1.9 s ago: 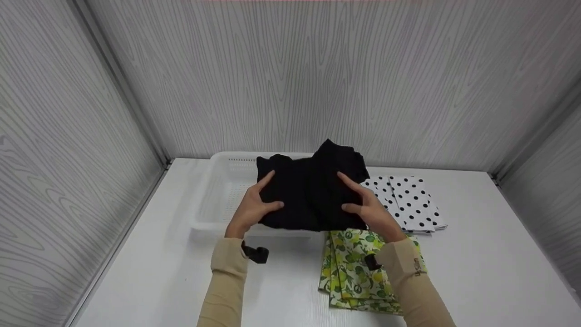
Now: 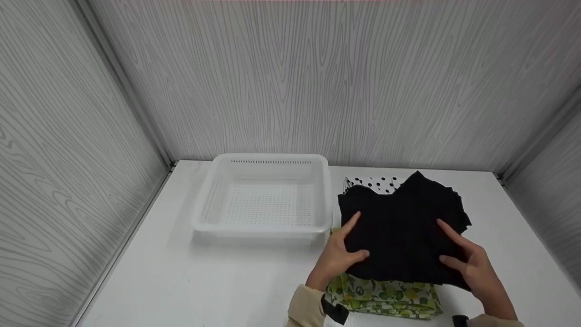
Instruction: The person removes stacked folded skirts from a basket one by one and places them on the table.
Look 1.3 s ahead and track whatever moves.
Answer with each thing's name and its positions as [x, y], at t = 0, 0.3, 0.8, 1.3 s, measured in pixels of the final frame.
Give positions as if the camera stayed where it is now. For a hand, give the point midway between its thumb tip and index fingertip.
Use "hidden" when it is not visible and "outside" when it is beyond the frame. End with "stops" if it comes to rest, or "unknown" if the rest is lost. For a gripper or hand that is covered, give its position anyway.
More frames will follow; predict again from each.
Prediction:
black folded skirt: [404, 233] [424, 239] [454, 252] [482, 267]
left hand: [360, 226] [379, 232] [404, 246] [430, 264]
right hand: [433, 234] [454, 242] [484, 252] [517, 270]

